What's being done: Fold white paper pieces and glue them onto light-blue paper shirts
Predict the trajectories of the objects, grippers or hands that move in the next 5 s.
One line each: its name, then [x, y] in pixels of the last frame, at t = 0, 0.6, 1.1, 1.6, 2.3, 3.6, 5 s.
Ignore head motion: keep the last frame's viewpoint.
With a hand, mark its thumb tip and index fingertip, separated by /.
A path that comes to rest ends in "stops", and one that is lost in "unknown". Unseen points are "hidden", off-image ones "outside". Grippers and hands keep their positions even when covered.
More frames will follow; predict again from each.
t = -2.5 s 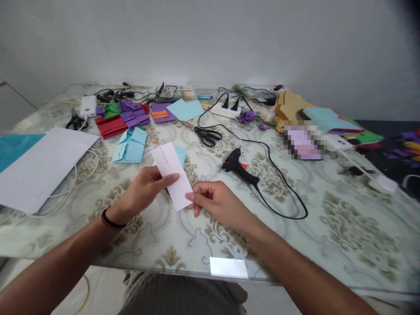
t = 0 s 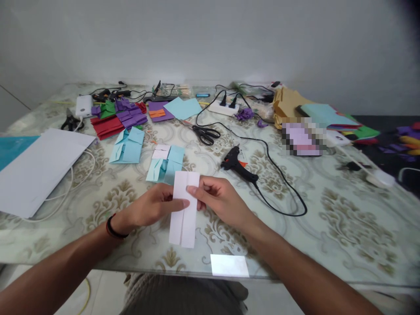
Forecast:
folded white paper strip: [184, 209] [184, 212] [184, 201] [183, 213] [180, 200] [174, 181] [176, 177]
left hand: [191, 203]/[199, 208] [193, 207]/[193, 217] [188, 197]/[185, 207] [185, 190]/[172, 199] [175, 177]/[168, 185] [183, 181]/[183, 193] [186, 182]/[180, 196]
right hand: [185, 188]/[200, 203] [196, 176]/[205, 198] [190, 182]/[197, 193] [187, 199]/[193, 204] [189, 198]/[192, 198] [187, 189]/[189, 195] [183, 194]/[188, 200]

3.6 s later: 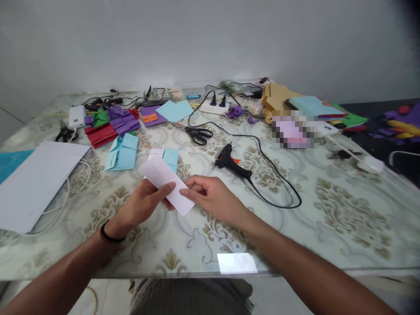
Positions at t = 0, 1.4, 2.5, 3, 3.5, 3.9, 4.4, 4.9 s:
folded white paper strip: [168, 185] [170, 181] [180, 202] [182, 210] [184, 211] [180, 207] [190, 218] [168, 190]
left hand: [176, 184]/[179, 195] [179, 184]/[175, 199] [181, 200]/[185, 204] [186, 213]/[191, 213] [186, 218]/[183, 227] [185, 210]/[186, 214] [183, 202]/[179, 212] [149, 167]/[151, 176]
right hand: [180, 191]/[184, 197] [176, 196]/[182, 202] [182, 204]/[188, 206] [182, 213]/[193, 216] [187, 218]/[199, 215] [184, 207]/[189, 205] [184, 208]/[189, 210] [185, 201]/[190, 202]

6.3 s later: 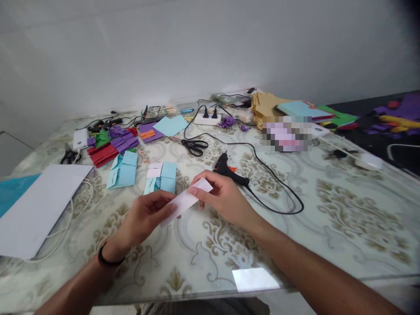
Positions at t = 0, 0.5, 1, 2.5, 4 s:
folded white paper strip: [184, 200] [179, 216] [172, 208] [170, 202] [172, 201]
left hand: [177, 205]/[179, 204] [182, 212]/[181, 221] [176, 202]/[177, 208] [171, 195]/[174, 196] [169, 198]/[162, 194]
right hand: [187, 190]/[193, 189] [184, 199]/[183, 181] [183, 201]/[175, 191] [184, 221]/[167, 225] [180, 207]/[185, 192]

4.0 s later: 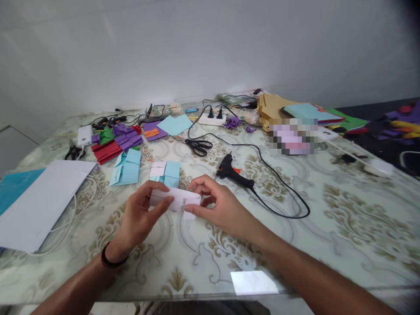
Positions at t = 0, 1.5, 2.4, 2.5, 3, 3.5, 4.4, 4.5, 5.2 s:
folded white paper strip: [177, 199] [185, 197] [180, 197] [181, 203] [185, 210] [182, 212] [180, 207] [183, 210] [183, 204]
left hand: [173, 197]/[166, 193] [180, 207]/[180, 198] [181, 204]/[180, 220] [182, 206]/[180, 222] [177, 215]/[182, 205] [178, 217]/[177, 216] [177, 208]/[178, 211] [179, 211]/[183, 210] [172, 207]/[174, 213]
right hand: [184, 207]/[189, 191] [188, 198]/[192, 178] [194, 194]/[196, 188] [186, 202]/[196, 206] [185, 215]/[199, 227] [192, 212]/[188, 219] [188, 207]/[187, 212] [186, 210]/[185, 215] [193, 202]/[191, 207]

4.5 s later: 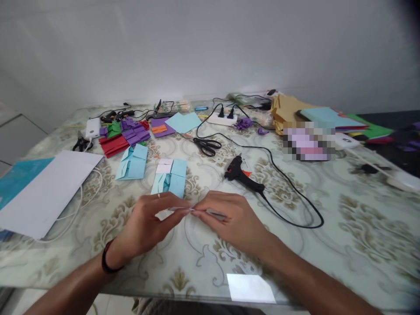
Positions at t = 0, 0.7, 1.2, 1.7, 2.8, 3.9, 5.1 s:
folded white paper strip: [190, 210] [191, 204] [195, 195] [188, 208] [191, 210] [177, 202] [182, 198]
left hand: [187, 211]/[191, 210] [179, 206]/[181, 212] [184, 197]/[180, 205] [188, 205]/[183, 214] [193, 215]/[200, 217] [182, 194]/[181, 192] [189, 205]/[188, 208]
right hand: [194, 210]/[193, 215] [201, 202]/[199, 208] [188, 204]/[191, 205] [189, 200]/[199, 211] [202, 193]/[203, 203] [194, 217]/[180, 219] [190, 211]/[200, 193]

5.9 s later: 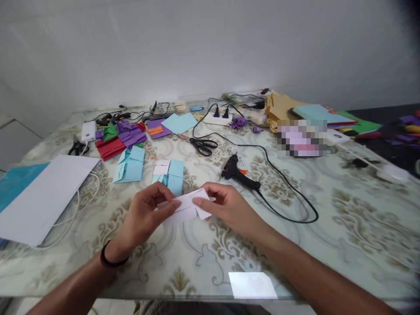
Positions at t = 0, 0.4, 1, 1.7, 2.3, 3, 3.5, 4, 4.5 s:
folded white paper strip: [186, 207] [187, 218] [188, 217] [187, 218] [188, 214] [186, 215] stops
left hand: [181, 200]/[170, 204] [190, 209]/[189, 219] [185, 206]/[189, 214] [188, 206]/[191, 218] [185, 206]/[188, 218] [184, 207]/[195, 201] [184, 207]/[195, 198] [187, 209]/[191, 204] [189, 210]/[183, 226]
right hand: [189, 200]/[204, 206] [185, 208]/[201, 213] [188, 203]/[195, 208] [187, 203]/[198, 212] [191, 201]/[200, 209] [192, 204]/[195, 210] [191, 203]/[195, 211] [193, 202]/[197, 210] [190, 202]/[197, 205]

